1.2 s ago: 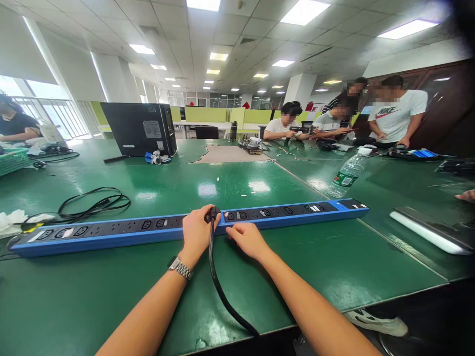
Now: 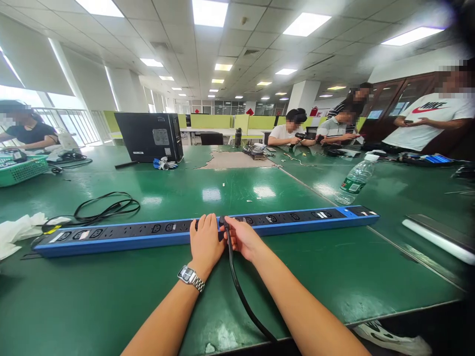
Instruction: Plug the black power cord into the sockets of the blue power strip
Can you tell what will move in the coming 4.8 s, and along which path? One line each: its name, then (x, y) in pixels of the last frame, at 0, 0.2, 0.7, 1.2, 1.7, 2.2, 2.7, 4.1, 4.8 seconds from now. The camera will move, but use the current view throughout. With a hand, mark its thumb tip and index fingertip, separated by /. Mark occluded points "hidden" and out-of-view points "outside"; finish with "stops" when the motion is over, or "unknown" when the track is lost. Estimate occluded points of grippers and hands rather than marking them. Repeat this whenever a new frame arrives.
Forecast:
black power cord with plug: (237, 284) (256, 273) (302, 266) (294, 274) (296, 272) (218, 289) (172, 298) (224, 282) (235, 282)
left hand: (221, 232)/(218, 215) (225, 233)/(218, 215) (226, 233)/(219, 215) (226, 233)/(218, 215) (227, 233)/(218, 214) (204, 216)/(198, 202) (184, 226)/(182, 218) (225, 219)/(220, 213) (222, 226)/(224, 214)
right hand: (225, 218)/(221, 229) (241, 199)/(237, 212) (268, 211)/(270, 221) (265, 215)/(268, 227) (268, 211)/(271, 224) (244, 224)/(250, 243) (238, 230)/(245, 247) (236, 234)/(244, 247) (229, 216)/(229, 234)

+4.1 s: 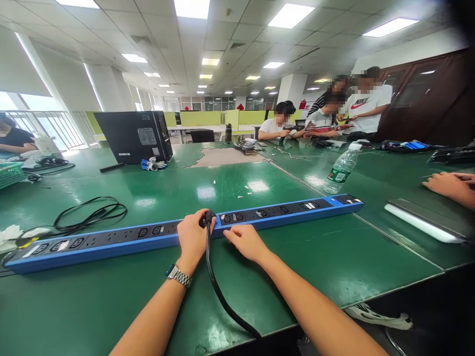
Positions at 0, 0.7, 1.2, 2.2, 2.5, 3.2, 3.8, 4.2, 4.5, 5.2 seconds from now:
black power cord with plug: (214, 282) (226, 281) (228, 277) (297, 263) (289, 261) (284, 270) (248, 270) (175, 300) (173, 303) (172, 297)
left hand: (213, 218)/(209, 212) (211, 225)/(213, 213) (213, 232)/(209, 214) (217, 233)/(210, 215) (217, 234)/(210, 215) (217, 232)/(210, 214) (203, 222)/(201, 207) (167, 228)/(161, 219) (178, 229)/(173, 223) (177, 225)/(172, 218)
right hand: (225, 232)/(233, 245) (216, 215)/(217, 233) (216, 209)/(215, 221) (258, 207)/(262, 219) (254, 205)/(259, 216) (251, 209)/(256, 222) (229, 221)/(236, 242) (221, 232)/(229, 248) stops

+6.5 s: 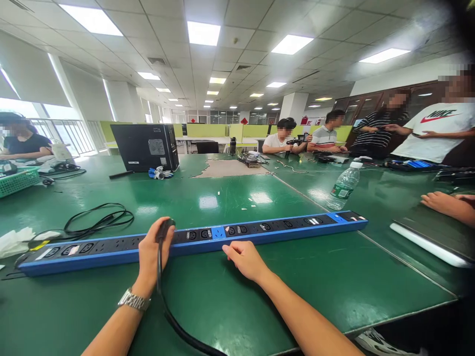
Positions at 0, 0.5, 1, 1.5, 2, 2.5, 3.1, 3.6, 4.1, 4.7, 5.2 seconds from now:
black power cord with plug: (163, 302) (213, 293) (229, 295) (230, 294) (278, 271) (291, 273) (285, 278) (293, 271) (227, 295) (233, 296) (232, 292)
left hand: (175, 229)/(171, 221) (219, 228)/(216, 222) (221, 233)/(222, 224) (213, 244)/(212, 226) (217, 246)/(211, 226) (217, 246)/(211, 226) (217, 246)/(212, 226) (225, 241)/(215, 218) (211, 231)/(210, 218) (216, 235)/(222, 224) (216, 230)/(219, 219)
right hand: (224, 246)/(231, 262) (225, 246)/(233, 261) (225, 245)/(233, 259) (222, 228)/(217, 245) (256, 210)/(254, 221) (259, 219)/(262, 232) (258, 222)/(256, 234) (262, 219)/(259, 230) (245, 223)/(247, 244) (242, 225)/(245, 244) (228, 241)/(236, 256)

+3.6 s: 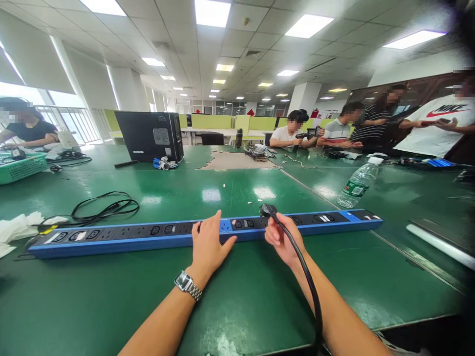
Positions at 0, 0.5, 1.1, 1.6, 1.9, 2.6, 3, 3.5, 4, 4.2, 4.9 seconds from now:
black power cord with plug: (306, 269) (234, 288) (239, 289) (239, 286) (189, 291) (171, 302) (172, 301) (158, 303) (212, 291) (217, 290) (233, 291)
left hand: (232, 234)/(222, 211) (218, 224)/(217, 211) (223, 228)/(230, 217) (223, 223)/(227, 211) (186, 212)/(183, 202) (183, 229)/(187, 221) (185, 232)/(186, 218) (175, 219)/(170, 210) (222, 224)/(220, 215) (225, 224)/(224, 214) (223, 229)/(228, 217)
right hand: (273, 214)/(269, 225) (255, 216)/(256, 239) (252, 218)/(254, 238) (236, 234)/(243, 250) (236, 234)/(244, 250) (235, 237)/(244, 252) stops

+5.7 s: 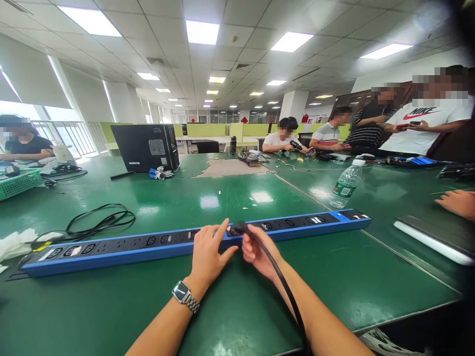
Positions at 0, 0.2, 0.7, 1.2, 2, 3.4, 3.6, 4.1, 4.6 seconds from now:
black power cord with plug: (283, 280) (289, 279) (286, 281) (295, 278) (213, 301) (179, 306) (180, 306) (175, 310) (169, 309)
left hand: (233, 245)/(229, 221) (227, 239)/(223, 223) (225, 239)/(225, 228) (225, 240)/(223, 224) (218, 231)/(216, 221) (180, 233)/(176, 225) (180, 235)/(178, 227) (182, 238)/(182, 230) (185, 230)/(181, 221)
right hand: (247, 224)/(247, 240) (266, 220)/(269, 232) (259, 222)/(265, 235) (264, 216)/(267, 237) (230, 240)/(236, 256) stops

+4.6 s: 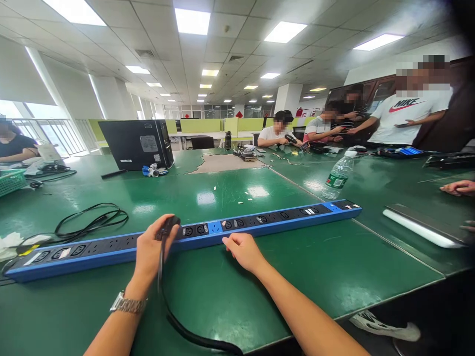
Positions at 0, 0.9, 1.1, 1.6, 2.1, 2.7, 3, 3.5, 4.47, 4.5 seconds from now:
black power cord with plug: (165, 306) (228, 290) (228, 288) (227, 286) (281, 270) (285, 269) (285, 269) (292, 265) (170, 301) (170, 303)
left hand: (179, 226)/(175, 218) (216, 228)/(218, 218) (215, 229)/(218, 219) (210, 238)/(208, 216) (219, 240)/(210, 216) (219, 239)/(212, 218) (218, 239)/(212, 218) (220, 237)/(212, 214) (173, 229)/(170, 222) (173, 230)/(170, 223)
right hand: (225, 238)/(231, 253) (224, 239)/(231, 253) (224, 237)/(230, 251) (215, 218)/(213, 234) (260, 212)/(262, 221) (259, 215)/(262, 225) (257, 217)/(261, 227) (260, 210)/(262, 225) (229, 234)/(238, 247) (229, 234)/(237, 247)

